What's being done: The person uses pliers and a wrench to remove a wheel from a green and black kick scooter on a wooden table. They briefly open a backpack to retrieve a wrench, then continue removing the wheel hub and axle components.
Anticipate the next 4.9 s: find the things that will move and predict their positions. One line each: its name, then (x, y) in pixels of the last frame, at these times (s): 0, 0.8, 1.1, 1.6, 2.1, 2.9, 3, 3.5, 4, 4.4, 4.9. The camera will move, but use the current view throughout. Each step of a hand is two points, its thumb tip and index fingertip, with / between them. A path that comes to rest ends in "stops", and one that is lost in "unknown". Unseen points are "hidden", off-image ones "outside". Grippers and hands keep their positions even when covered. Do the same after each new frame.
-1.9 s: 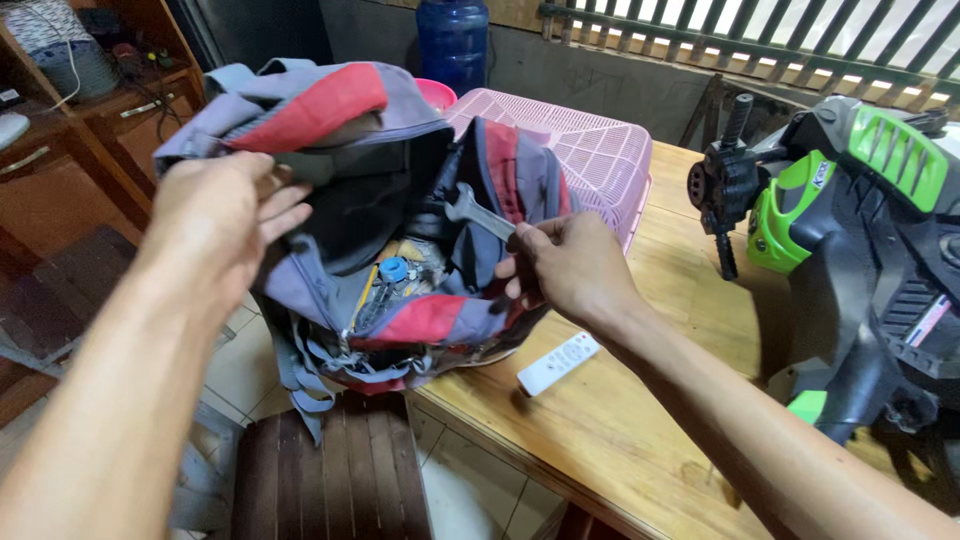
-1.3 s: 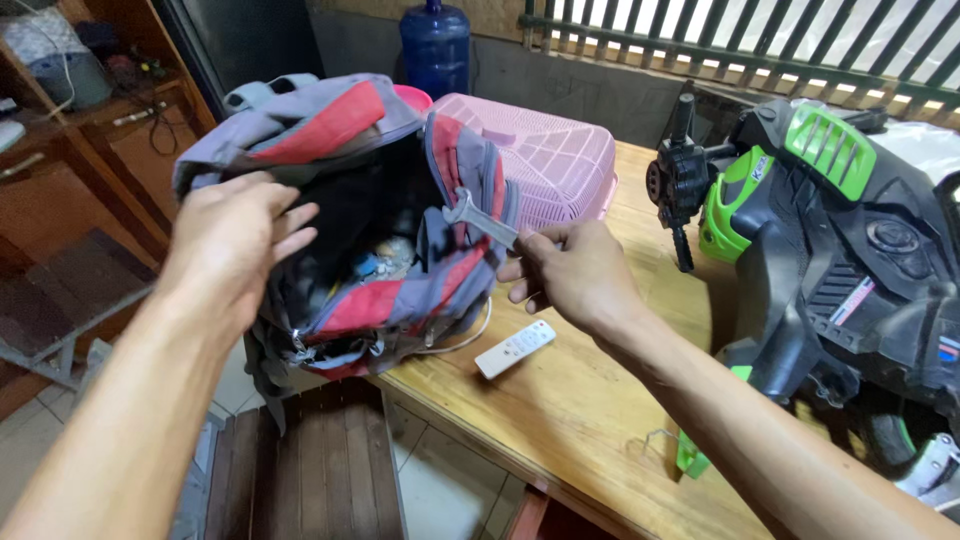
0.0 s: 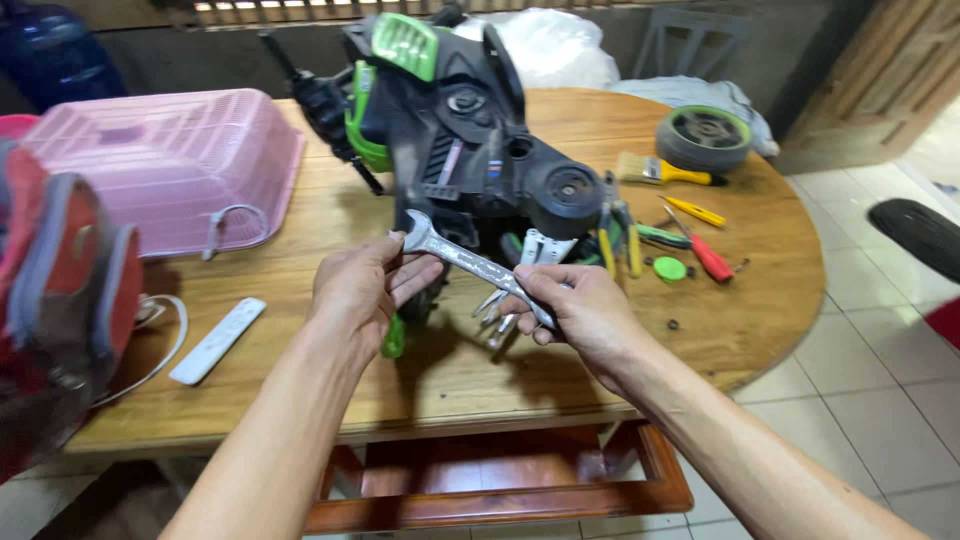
silver open-end wrench: (480, 267) (562, 213) (593, 210) (636, 210) (636, 175) (642, 158) (641, 157) (637, 160) (633, 151) (630, 147) (629, 140)
silver locking pliers: (525, 278) (525, 278) (525, 278) (525, 278) (556, 253) (548, 257) stops
left hand: (396, 233)/(413, 238) (485, 235)/(500, 230) (527, 244)/(540, 242) (627, 258)/(630, 266) (553, 220)/(539, 219) stops
right hand: (525, 268)/(505, 293) (648, 201)/(608, 211) (647, 189)/(621, 204) (621, 192)/(601, 210) (623, 195)/(610, 175) (631, 179)/(625, 160) (628, 179)/(623, 160) (629, 179)/(624, 163) (631, 159)/(617, 152) (635, 143)/(613, 149) (630, 157)/(618, 145)

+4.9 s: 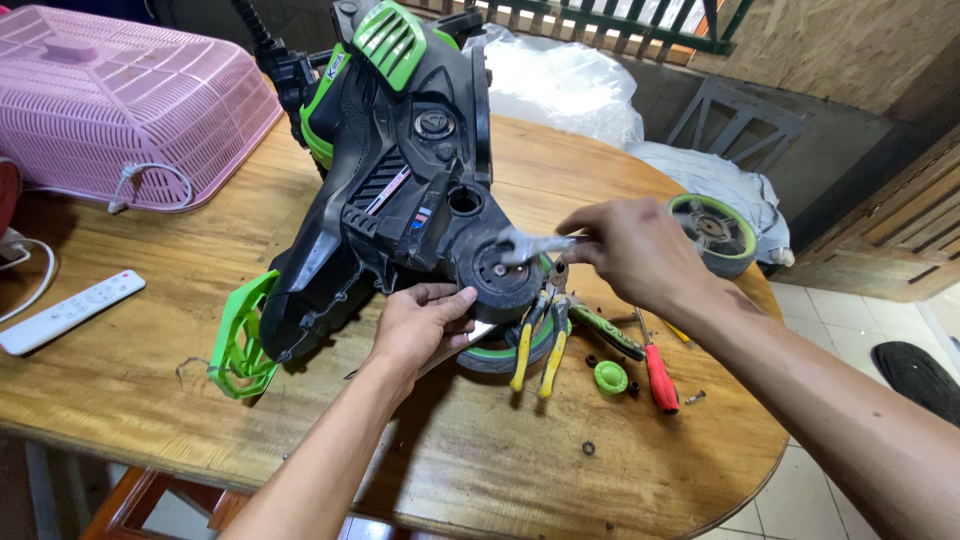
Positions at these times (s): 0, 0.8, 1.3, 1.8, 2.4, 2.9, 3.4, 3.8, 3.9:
silver open-end wrench: (555, 243) (612, 353) (595, 379) (594, 403) stops
yellow and gray handled pliers: (540, 333) (540, 333) (540, 333) (540, 333) (540, 333) (549, 309) (568, 320) (545, 298) (541, 298)
silver locking pliers: (462, 339) (464, 327) (458, 329) (446, 328) (447, 334) (447, 336) stops
left hand: (470, 292)/(467, 293) (463, 311)/(460, 303) (448, 318)/(443, 304) (446, 342)/(421, 305) (439, 371)/(416, 347) (427, 364)/(413, 353) (431, 363)/(418, 352) (420, 369)/(417, 361) (419, 370)/(416, 363)
right hand: (570, 255)/(565, 234) (607, 338)/(606, 339) (585, 375)/(582, 364) (578, 329)/(581, 339) (522, 329)/(584, 341) (517, 346)/(593, 314) (552, 321)/(553, 344) (534, 324)/(542, 332) (531, 328)/(546, 329)

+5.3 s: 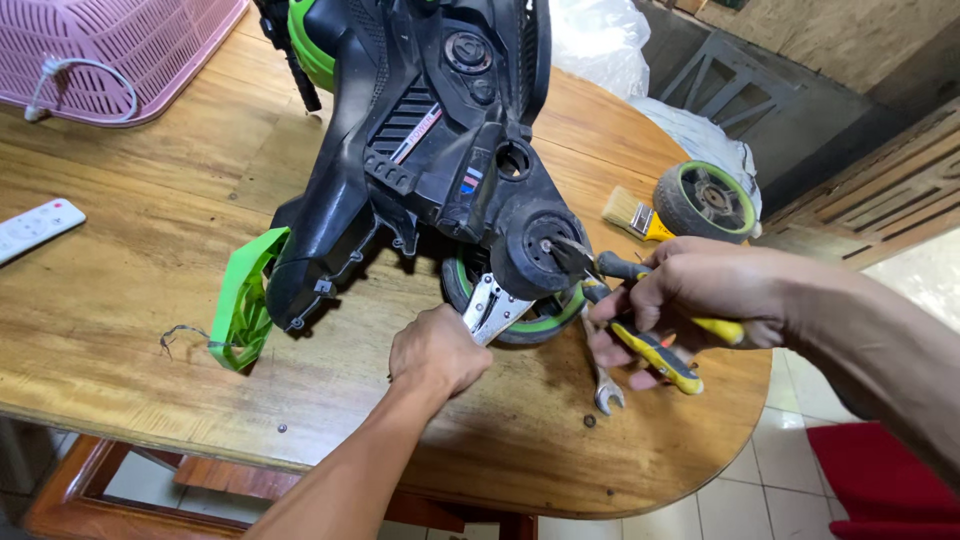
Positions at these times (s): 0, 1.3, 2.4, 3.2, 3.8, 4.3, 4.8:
yellow and gray handled pliers: (627, 297) (635, 267) (630, 205) (626, 205) (625, 206) (617, 206) (600, 199)
left hand: (465, 361)/(460, 351) (460, 350)/(449, 341) (454, 353)/(446, 346) (451, 356)/(445, 354) (452, 349)/(443, 345) stops
right hand: (633, 322)/(602, 331) (677, 222)/(668, 252) (659, 143)/(673, 109) (659, 133)/(679, 107) (649, 136)/(674, 122) (628, 162)/(656, 121) (607, 161)/(639, 132)

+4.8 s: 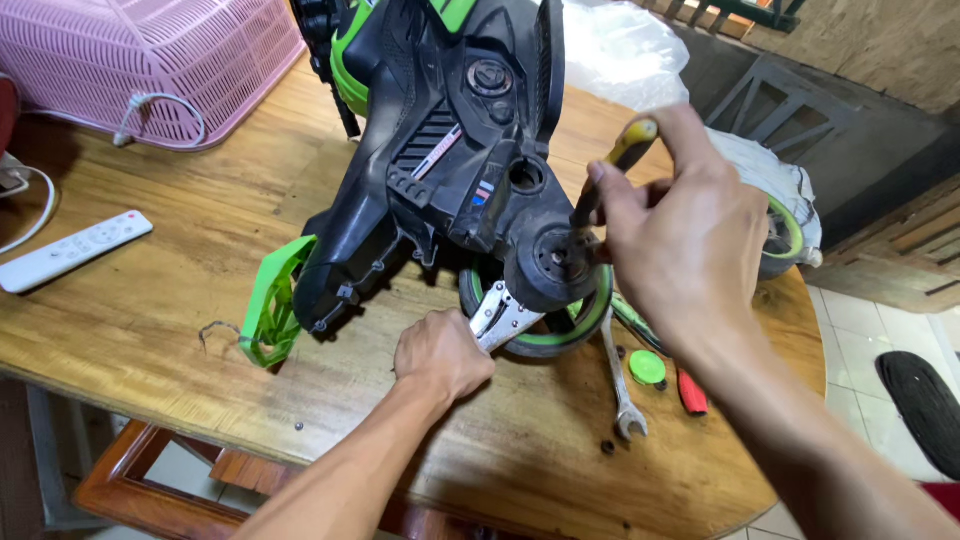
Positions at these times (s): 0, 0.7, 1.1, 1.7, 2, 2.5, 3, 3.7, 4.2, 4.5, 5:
yellow and gray handled pliers: (600, 210) (623, 226) (625, 225) (616, 213) (628, 214) (623, 214) (626, 207) (606, 206) (608, 213) (580, 224) (613, 251)
right hand: (596, 170)/(628, 141) (654, 166)/(627, 159) (665, 136)/(618, 151) (655, 142)/(623, 145) (663, 141)/(626, 132) (684, 109)/(639, 145) (666, 134)/(649, 114) (644, 196)/(611, 100) (657, 243)/(628, 147) (610, 258)/(582, 170) (631, 205)/(639, 205)

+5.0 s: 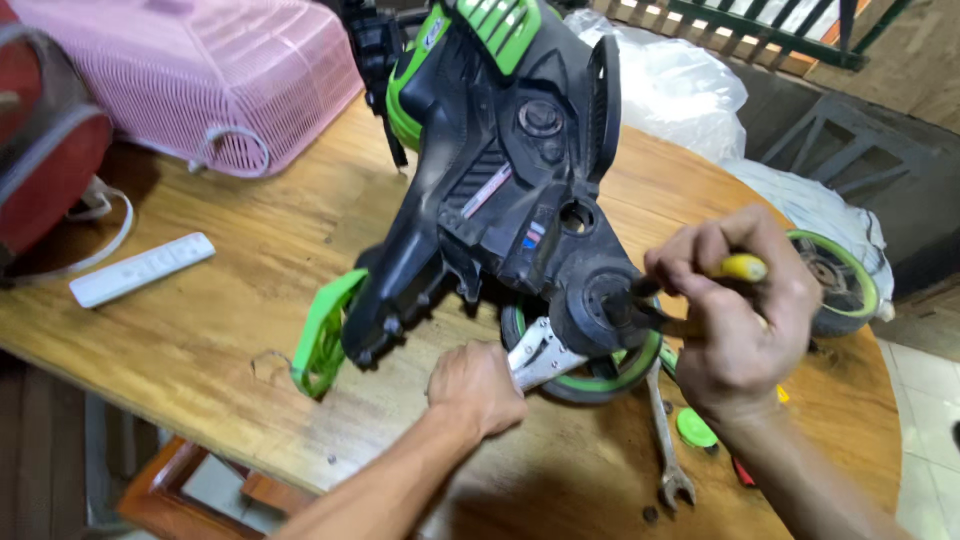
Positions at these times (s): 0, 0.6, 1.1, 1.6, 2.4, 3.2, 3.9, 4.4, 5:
yellow and gray handled pliers: (672, 300) (703, 270) (698, 253) (688, 248) (690, 250) (694, 254) (691, 255) (687, 251) (694, 250)
right hand: (694, 254)/(703, 254) (757, 230)/(745, 209) (783, 220)/(790, 135) (767, 206)/(770, 129) (741, 211)/(769, 136) (722, 252)/(742, 153) (729, 203)/(749, 155) (725, 207)/(724, 129) (755, 168)/(731, 138)

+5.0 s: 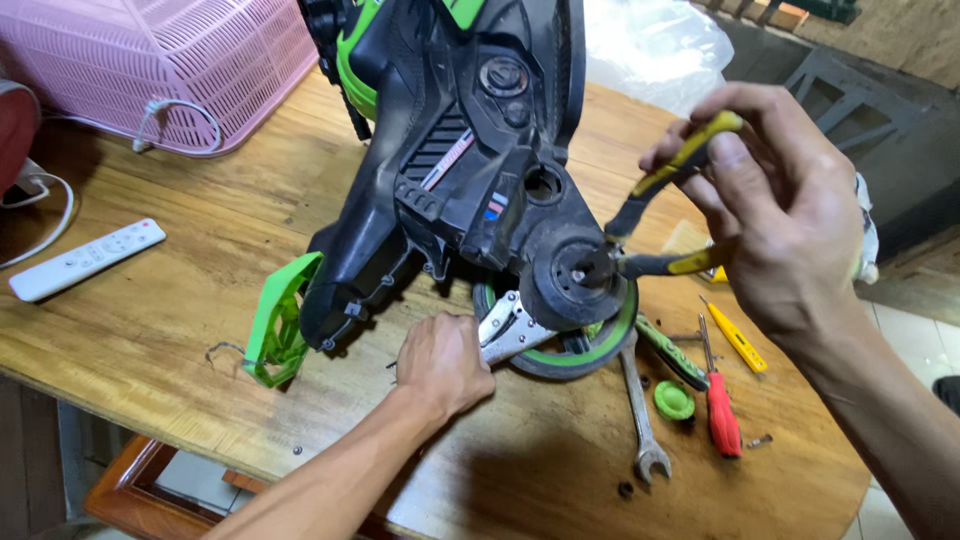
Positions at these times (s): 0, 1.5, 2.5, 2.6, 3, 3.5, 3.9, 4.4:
yellow and gray handled pliers: (658, 225) (698, 244) (639, 345) (643, 347) (649, 350) (668, 335) (668, 340) (709, 356)
right hand: (717, 136)/(692, 105) (764, 198)/(794, 216) (672, 349)/(663, 388) (662, 354)/(653, 399) (688, 351)/(663, 389) (697, 357)/(696, 371) (690, 353)/(675, 374) (766, 360)/(720, 384)

